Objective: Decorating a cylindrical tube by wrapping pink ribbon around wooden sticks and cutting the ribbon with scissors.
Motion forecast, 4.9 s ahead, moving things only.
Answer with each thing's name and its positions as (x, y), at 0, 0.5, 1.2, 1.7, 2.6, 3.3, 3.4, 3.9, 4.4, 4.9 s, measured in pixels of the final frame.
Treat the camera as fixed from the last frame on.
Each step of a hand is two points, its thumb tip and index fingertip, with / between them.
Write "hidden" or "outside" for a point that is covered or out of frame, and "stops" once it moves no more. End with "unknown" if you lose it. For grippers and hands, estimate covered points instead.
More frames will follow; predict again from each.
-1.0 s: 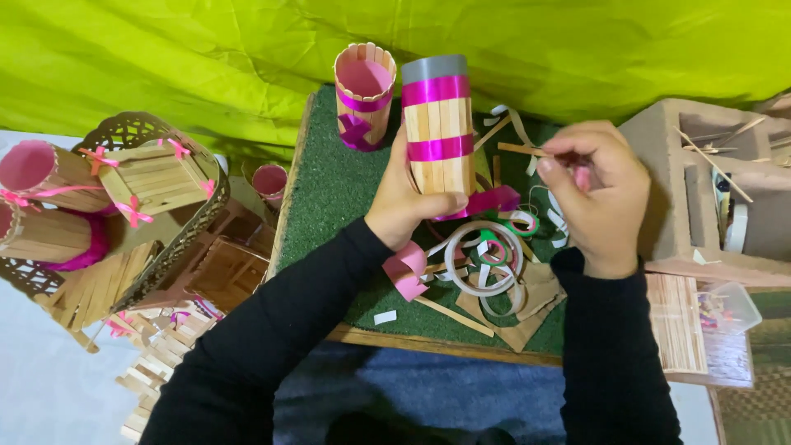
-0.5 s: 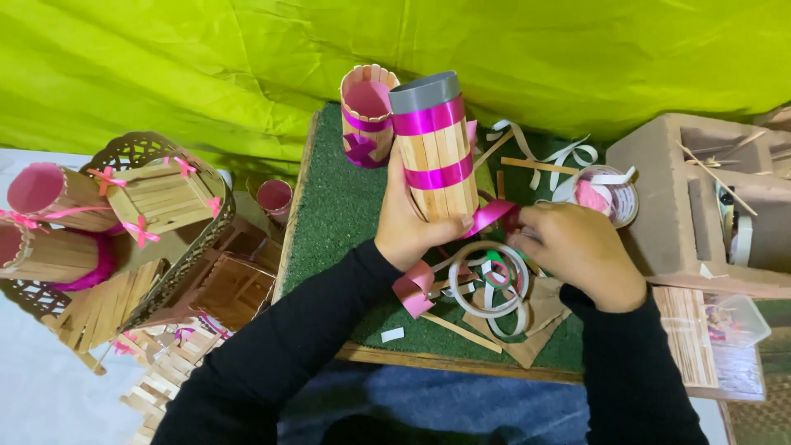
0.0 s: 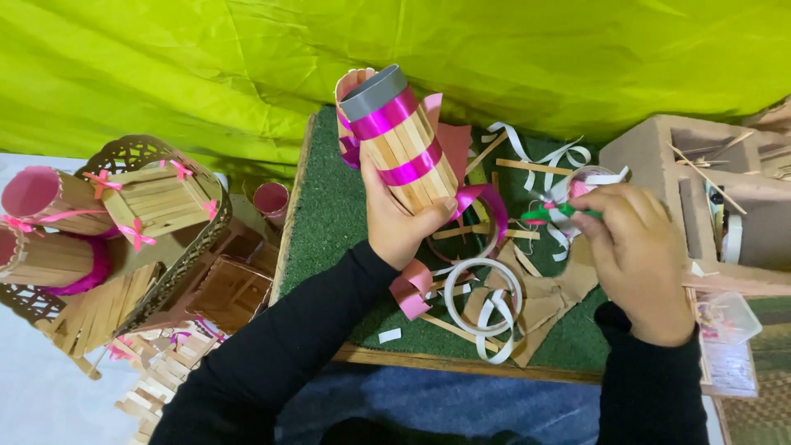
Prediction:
tube covered in wooden sticks with ribbon bands: (402, 145) (410, 148) (423, 153) (419, 157) (434, 161) stops
green-handled scissors: (551, 214) (523, 234) (545, 225) (501, 287) (496, 282) stops
loose magenta satin ribbon: (482, 206) (484, 206) (482, 221) (480, 227) (492, 229) stops
left hand: (444, 205)/(384, 128) (463, 213)/(384, 129) (451, 224)/(402, 130) (449, 227)/(402, 132) (460, 233)/(414, 134) (467, 231)/(401, 127) stops
right hand: (575, 219)/(577, 203) (531, 240)/(535, 222) (558, 254)/(566, 218) (497, 338)/(504, 275) (488, 318)/(501, 254) (485, 326)/(485, 257) (486, 324)/(482, 256) (483, 318)/(484, 268) (479, 314)/(486, 275) (495, 324)/(489, 274)

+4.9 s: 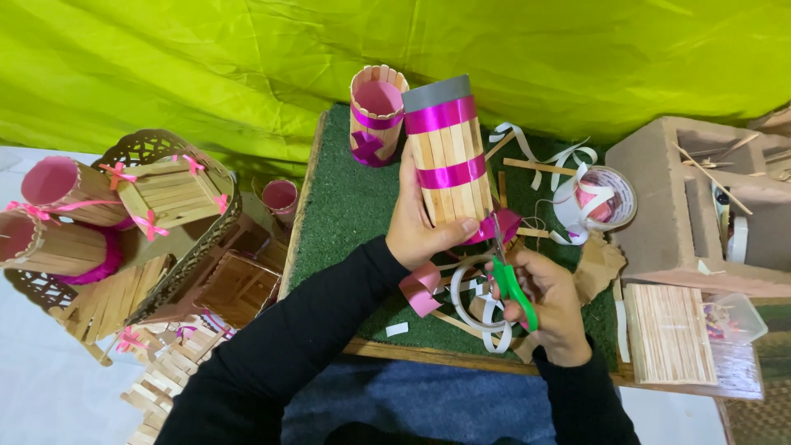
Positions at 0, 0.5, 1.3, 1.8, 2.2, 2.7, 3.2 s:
tube covered in wooden sticks with ribbon bands: (449, 156) (459, 161) (450, 157) (462, 172) (457, 172) (463, 172) (504, 163)
green-handled scissors: (506, 269) (502, 265) (544, 241) (527, 246) (524, 265) stops
left hand: (478, 226)/(418, 125) (484, 234)/(428, 129) (472, 225)/(427, 129) (475, 243)/(441, 133) (471, 215)/(441, 132) (481, 220)/(444, 131) (504, 236)/(460, 130)
right hand: (504, 319)/(498, 271) (495, 313)/(491, 258) (524, 264)/(568, 244) (533, 267)/(541, 253) (527, 240)/(530, 220) (474, 247)/(486, 188) (471, 230)/(520, 149)

